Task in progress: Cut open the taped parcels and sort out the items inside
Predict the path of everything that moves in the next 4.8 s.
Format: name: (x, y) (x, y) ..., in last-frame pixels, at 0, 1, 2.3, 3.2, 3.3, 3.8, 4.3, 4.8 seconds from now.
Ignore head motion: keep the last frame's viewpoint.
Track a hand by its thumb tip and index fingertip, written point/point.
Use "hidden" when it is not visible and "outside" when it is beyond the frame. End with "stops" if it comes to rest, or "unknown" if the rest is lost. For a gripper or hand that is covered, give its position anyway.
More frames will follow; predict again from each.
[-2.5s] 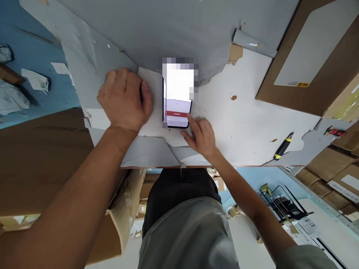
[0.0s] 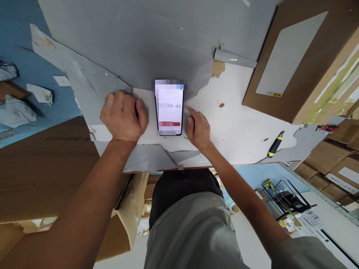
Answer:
taped cardboard parcel with white labels: (306, 61) (306, 61) (313, 58) (291, 77) stops
left hand: (140, 102)/(138, 108) (156, 146)/(157, 131) (304, 124)/(298, 91) (268, 144)/(268, 121) (253, 150)/(251, 131) (154, 127)/(149, 117) (152, 132)/(152, 121) (158, 131)/(155, 122)
right hand: (188, 122)/(184, 105) (207, 131)/(203, 114) (322, 113)/(305, 100) (304, 140)/(298, 124) (295, 153)/(292, 136) (193, 141)/(184, 132) (187, 134)/(177, 124) (185, 134)/(173, 125)

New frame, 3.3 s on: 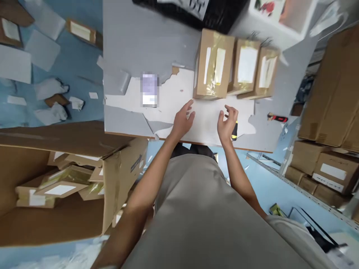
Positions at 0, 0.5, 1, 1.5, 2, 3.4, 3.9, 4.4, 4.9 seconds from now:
left hand: (194, 112)/(193, 101) (137, 101)/(136, 100) (136, 107)/(139, 104) (141, 109)/(141, 106) stops
right hand: (221, 112)/(222, 106) (162, 115)/(157, 109) (159, 110)/(150, 99) (159, 112)/(149, 102) (159, 111)/(150, 102) (156, 97)/(149, 87) (156, 96)/(150, 87) (155, 90)/(152, 87) (156, 97)/(151, 88)

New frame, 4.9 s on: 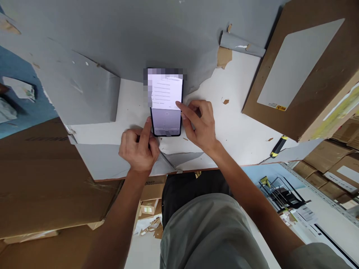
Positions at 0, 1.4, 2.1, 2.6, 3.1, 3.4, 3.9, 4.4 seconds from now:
taped cardboard parcel with white labels: (306, 71) (306, 71) (306, 71) (306, 71) (306, 71) (306, 71) (306, 71) (279, 97)
left hand: (150, 133)/(148, 121) (151, 132)/(147, 121) (150, 130)/(147, 119) (151, 130)/(147, 118) (151, 130)/(147, 118) (151, 128)/(146, 116) (199, 124)/(187, 104) (247, 150)/(245, 126)
right hand: (183, 115)/(171, 97) (191, 123)/(176, 108) (189, 121)/(180, 109) (186, 121)/(179, 108) (185, 120)/(178, 107) (184, 118)/(177, 105) (305, 145)/(296, 120) unknown

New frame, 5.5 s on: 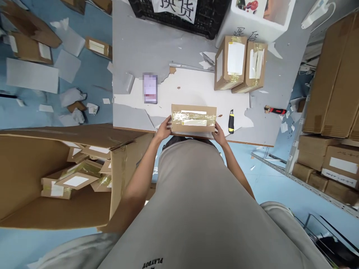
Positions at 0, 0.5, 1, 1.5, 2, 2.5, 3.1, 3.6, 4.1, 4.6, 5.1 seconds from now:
taped cardboard parcel with white labels: (194, 120) (195, 114) (194, 115) (198, 111) (206, 116) (215, 117) (184, 114) (187, 113) (199, 120) (196, 112) (195, 112)
right hand: (209, 129)/(211, 121) (212, 119)/(210, 124) (208, 129)/(207, 127) (219, 112)/(218, 116) (225, 117)/(222, 118) (236, 119)/(231, 126) (191, 113)/(194, 116) (199, 114)/(202, 115) (217, 127)/(219, 131) (214, 113)/(217, 116) (251, 83)/(250, 79)

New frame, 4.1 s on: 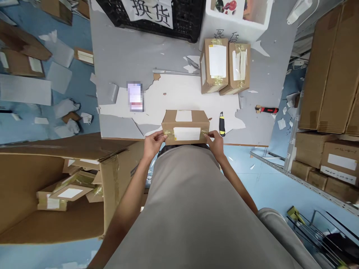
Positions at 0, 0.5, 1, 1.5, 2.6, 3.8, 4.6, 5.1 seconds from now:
taped cardboard parcel with white labels: (186, 127) (182, 118) (181, 119) (181, 119) (186, 118) (187, 118) (185, 119) (173, 119)
taped cardboard parcel with wide white label: (215, 65) (215, 65) (213, 65) (229, 67) stops
taped cardboard parcel with torn label: (238, 67) (238, 67) (239, 68) (252, 71) stops
yellow and black utility knife: (222, 124) (222, 124) (222, 124) (222, 124) (182, 122) (204, 120) (213, 123) (203, 128)
left hand: (170, 134)/(166, 132) (172, 116)/(161, 101) (215, 81)/(204, 74) (227, 87)/(219, 77) (169, 124)/(169, 115) (170, 122)/(169, 114) (168, 121)/(165, 113) (149, 119)/(147, 113)
right hand: (205, 133)/(207, 136) (201, 118)/(205, 121) (237, 85)/(237, 80) (239, 95)/(245, 91) (183, 124)/(181, 118) (206, 120)/(204, 120) (213, 124)/(209, 121) (203, 119)/(198, 121)

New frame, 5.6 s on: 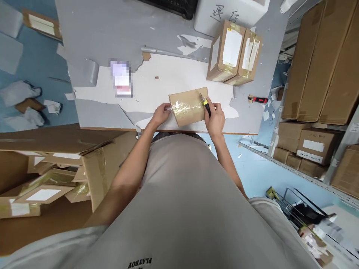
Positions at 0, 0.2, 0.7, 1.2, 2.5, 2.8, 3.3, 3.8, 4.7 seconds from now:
yellow and black utility knife: (207, 107) (207, 106) (185, 114) (180, 113) (213, 112) (213, 112) (210, 109) (208, 108) (209, 124)
left hand: (173, 108)/(172, 105) (169, 95)/(169, 94) (178, 97)/(173, 94) (179, 93)/(172, 95) (195, 104)/(186, 87) (198, 107)/(191, 93) (198, 108)/(191, 93) (198, 109)/(192, 94) (195, 107)/(191, 95)
right hand: (207, 108)/(207, 95) (207, 108)/(208, 95) (181, 116)/(184, 105) (177, 115)/(180, 105) (211, 113)/(209, 108) (213, 113)/(209, 106) (210, 111)/(207, 105) (207, 111)/(206, 104) (210, 128)/(209, 125)

